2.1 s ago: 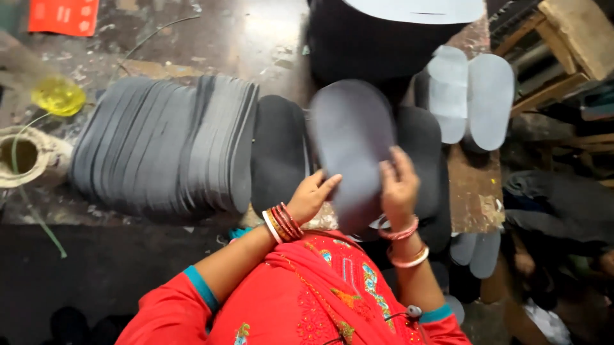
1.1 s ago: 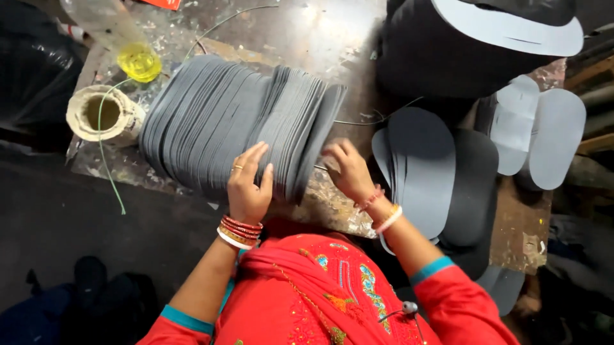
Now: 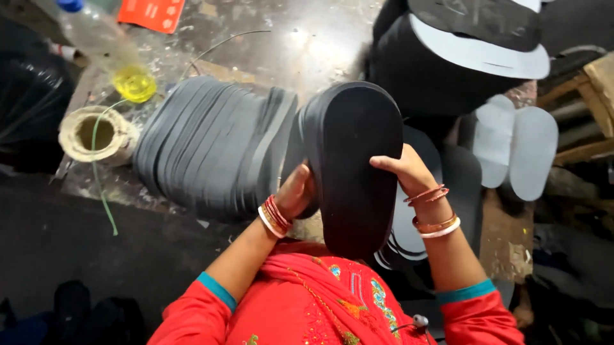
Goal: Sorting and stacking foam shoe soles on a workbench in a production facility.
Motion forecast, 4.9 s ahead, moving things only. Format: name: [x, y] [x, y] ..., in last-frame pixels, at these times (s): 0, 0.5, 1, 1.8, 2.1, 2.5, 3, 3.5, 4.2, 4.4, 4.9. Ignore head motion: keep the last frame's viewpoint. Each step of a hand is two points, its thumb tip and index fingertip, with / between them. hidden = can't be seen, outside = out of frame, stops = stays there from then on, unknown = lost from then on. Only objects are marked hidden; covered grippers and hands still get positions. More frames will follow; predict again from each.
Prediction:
bundle of grey and black foam soles: [353, 165] [373, 176] [370, 174] [369, 170] [374, 175] [353, 165] [371, 175] [354, 170] [371, 175] [369, 174] [359, 176]
black foam sole: [360, 165] [376, 183] [472, 186] [481, 198] hidden hidden hidden hidden hidden hidden hidden
grey foam sole: hidden hidden [371, 177] [432, 176] [432, 176] hidden hidden hidden hidden hidden hidden
black foam sole: hidden hidden hidden [370, 177] [469, 199] [482, 196] hidden hidden hidden hidden hidden
grey foam sole: hidden hidden hidden hidden [368, 181] [401, 172] hidden hidden hidden hidden hidden
black foam sole: hidden hidden hidden hidden hidden [344, 167] [433, 175] [474, 195] hidden hidden hidden
grey foam sole: hidden hidden hidden hidden hidden hidden [366, 182] [393, 182] [421, 187] hidden hidden
grey foam sole: hidden hidden hidden hidden hidden hidden hidden hidden [369, 182] [373, 180] [422, 185]
left hand: [301, 162]/[328, 152] [354, 192]/[364, 184] [341, 186]/[347, 177] [353, 187]/[357, 176] [350, 185]/[356, 178] [341, 182]/[343, 178] [352, 184]/[357, 181] [349, 187]/[352, 183] [350, 187]/[355, 182] [355, 191]/[360, 186] [345, 187]/[347, 177]
right hand: [374, 160]/[368, 148] [418, 159]/[422, 153] [491, 181]/[515, 169] [387, 185]/[414, 166] [492, 195]/[512, 187] [440, 182]/[448, 161] [473, 197]/[480, 180] [428, 181]/[430, 165] [471, 187]/[500, 180] [393, 184]/[414, 166] [452, 180]/[459, 166]

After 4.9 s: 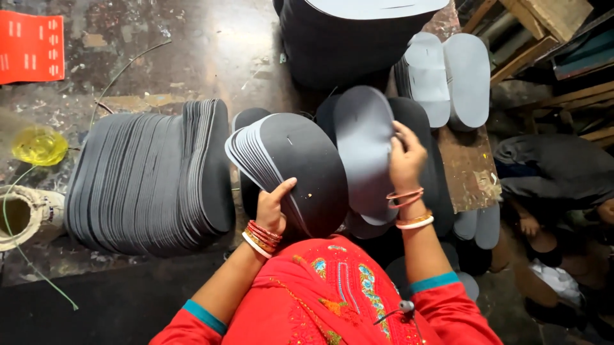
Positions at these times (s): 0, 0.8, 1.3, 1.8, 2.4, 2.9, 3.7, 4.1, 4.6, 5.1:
bundle of grey and black foam soles: [291, 172] [289, 174] [290, 168] [281, 161] [288, 165] [284, 164] [297, 167] [279, 170] [301, 174] [274, 173]
grey foam sole: [367, 153] [396, 136] [383, 141] [365, 148] hidden hidden hidden hidden hidden hidden
black foam sole: [305, 172] [301, 174] [350, 152] [411, 154] [411, 154] hidden hidden hidden hidden hidden
grey foam sole: hidden hidden [301, 166] [309, 166] [342, 156] [370, 147] hidden hidden hidden hidden
black foam sole: hidden hidden hidden hidden [333, 157] [412, 154] hidden hidden hidden hidden
grey foam sole: hidden hidden hidden hidden hidden [317, 167] [367, 155] hidden hidden hidden
grey foam sole: hidden hidden hidden hidden hidden hidden [309, 167] [342, 149] hidden hidden
black foam sole: hidden hidden hidden hidden hidden hidden hidden [291, 171] [359, 143] [406, 151]
left hand: [292, 183]/[291, 171] [281, 182]/[283, 172] [300, 180]/[304, 174] [294, 178]/[298, 174] [297, 179]/[300, 173] [300, 178]/[304, 172] [294, 180]/[299, 176] [286, 181]/[288, 173] [300, 182]/[304, 174] [292, 184]/[293, 176]
right hand: [393, 139]/[395, 123] [423, 131]/[427, 122] [393, 150]/[393, 129] [337, 163]/[336, 143] [375, 153]/[374, 132] [345, 159]/[353, 142] [414, 137]/[438, 120] [374, 149]/[376, 128] [408, 150]/[406, 131] [356, 166]/[350, 144]

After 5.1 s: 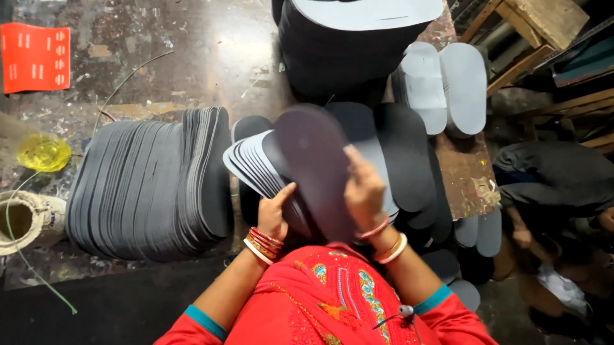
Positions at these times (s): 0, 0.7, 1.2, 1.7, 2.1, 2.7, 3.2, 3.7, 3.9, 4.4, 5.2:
bundle of grey and black foam soles: [273, 177] [294, 176] [296, 172] [301, 171] [294, 172] [294, 174] [294, 170] [283, 173] [284, 173] [290, 176] [285, 178]
grey foam sole: [317, 172] [342, 162] [361, 155] [361, 155] [361, 155] hidden hidden hidden hidden hidden hidden
black foam sole: hidden [371, 163] [414, 153] [410, 157] [410, 157] [410, 157] hidden hidden hidden hidden hidden
grey foam sole: hidden [306, 176] [307, 173] [314, 171] [310, 173] [364, 156] [364, 156] hidden hidden hidden hidden
black foam sole: hidden hidden hidden hidden hidden [314, 173] [404, 147] [406, 151] [406, 151] hidden hidden
grey foam sole: hidden hidden hidden hidden hidden hidden [311, 172] [363, 161] [358, 157] [358, 157] hidden
black foam sole: hidden hidden hidden hidden hidden hidden hidden [303, 174] [309, 172] [410, 151] hidden
grey foam sole: hidden hidden hidden hidden hidden hidden hidden hidden hidden [309, 177] [355, 163]
left hand: [291, 188]/[292, 180] [294, 185]/[298, 178] [276, 182]/[290, 175] [290, 187]/[306, 183] [292, 190]/[303, 184] [301, 193]/[306, 187] [296, 187]/[305, 184] [291, 187]/[292, 180] [293, 187]/[294, 181] [296, 189]/[301, 183] [286, 187]/[290, 179]
right hand: [356, 171]/[349, 149] [408, 144]/[408, 135] [442, 141]/[447, 131] [369, 146]/[377, 127] [339, 155]/[342, 139] [338, 171]/[350, 151] [391, 146]/[410, 128] [385, 151]/[391, 136] [338, 165]/[342, 152] [363, 155]/[372, 139] [408, 144]/[409, 131]

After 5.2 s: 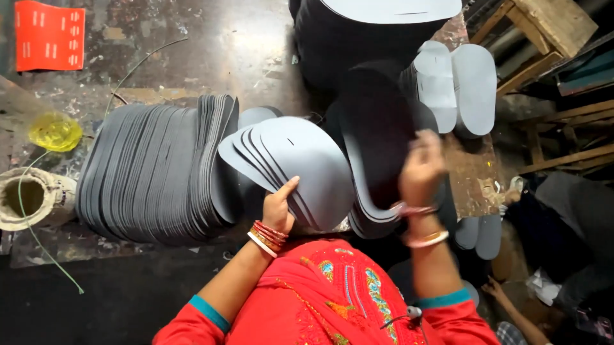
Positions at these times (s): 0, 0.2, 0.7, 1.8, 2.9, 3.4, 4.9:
bundle of grey and black foam soles: [293, 171] [297, 167] [291, 171] [299, 167] [293, 156] [302, 157] [303, 155]
grey foam sole: [363, 159] [376, 156] hidden hidden hidden hidden hidden
black foam sole: [379, 134] [419, 148] [426, 147] hidden hidden hidden hidden
grey foam sole: [307, 172] [312, 169] [374, 153] hidden hidden hidden hidden
black foam sole: hidden hidden [308, 173] [429, 139] hidden hidden hidden
grey foam sole: hidden hidden hidden [379, 147] [384, 160] [384, 160] hidden
black foam sole: hidden hidden hidden [309, 167] [401, 124] [420, 154] hidden
grey foam sole: hidden hidden hidden hidden [302, 157] [315, 161] hidden
left hand: [294, 179]/[298, 172] [296, 180]/[301, 174] [292, 179]/[295, 171] [292, 176]/[301, 171] [287, 168]/[299, 162] [299, 173]/[307, 168] [291, 159]/[298, 165]
right hand: [420, 143]/[422, 129] [427, 148]/[446, 132] [405, 150]/[407, 133] [409, 138]/[413, 121] [431, 136]/[440, 120] [338, 169]/[354, 145] [408, 136]/[417, 119]

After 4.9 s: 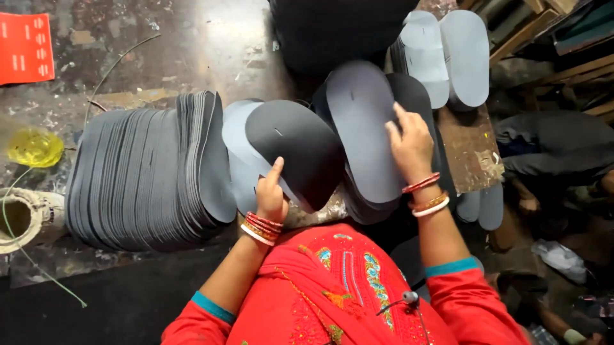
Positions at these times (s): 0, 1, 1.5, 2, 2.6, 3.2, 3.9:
black foam sole: [297, 153] [398, 132] stops
thick stack of grey foam soles: hidden [344, 145] [340, 154] [343, 153] [293, 143] [310, 166] [322, 190]
left hand: [279, 159]/[286, 165] [301, 156]/[304, 149] [319, 155]/[318, 162] [345, 158]/[340, 153] [296, 182]/[296, 155] [296, 196]/[279, 143] [282, 205]/[264, 166]
right hand: [391, 123]/[398, 104] [376, 138]/[383, 118] [391, 142]/[390, 136] [393, 141]/[392, 138] [355, 157]/[343, 125] [342, 181]/[332, 141] [358, 206]/[375, 151]

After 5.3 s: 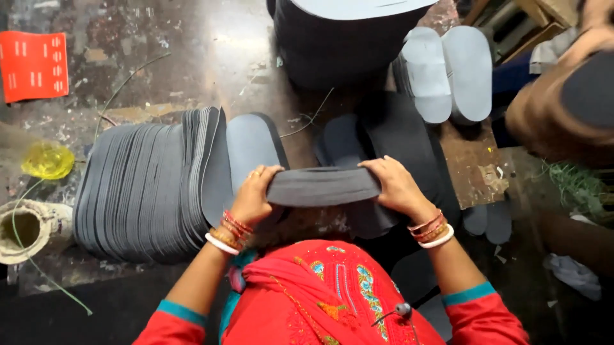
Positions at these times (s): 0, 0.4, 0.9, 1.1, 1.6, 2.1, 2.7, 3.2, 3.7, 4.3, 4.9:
thick stack of grey foam soles: [322, 187] [319, 179] [318, 184] [345, 175] [479, 138] [547, 19] [470, 60] [458, 52] stops
stack of grey foam soles: [350, 163] [350, 163] [350, 163] [350, 163] [350, 163] [350, 163] [350, 163] [350, 163] [347, 163] [346, 161] [338, 159]
left hand: [268, 198]/[281, 166] [276, 205]/[255, 157] [273, 192]/[261, 161] [301, 173]/[296, 134] [470, 87]/[499, 48] outside [341, 151]/[335, 129] [319, 177]/[312, 169] [343, 163]/[335, 174] [349, 157]/[326, 161] [324, 169]/[322, 168]
right hand: [372, 196]/[362, 164] [358, 211]/[375, 155] [369, 212]/[368, 176] [392, 220]/[400, 184] [486, 193]/[497, 172] [518, 90]/[514, 83] [486, 93]/[480, 94] [452, 118]/[466, 105] [395, 155]/[402, 145] stops

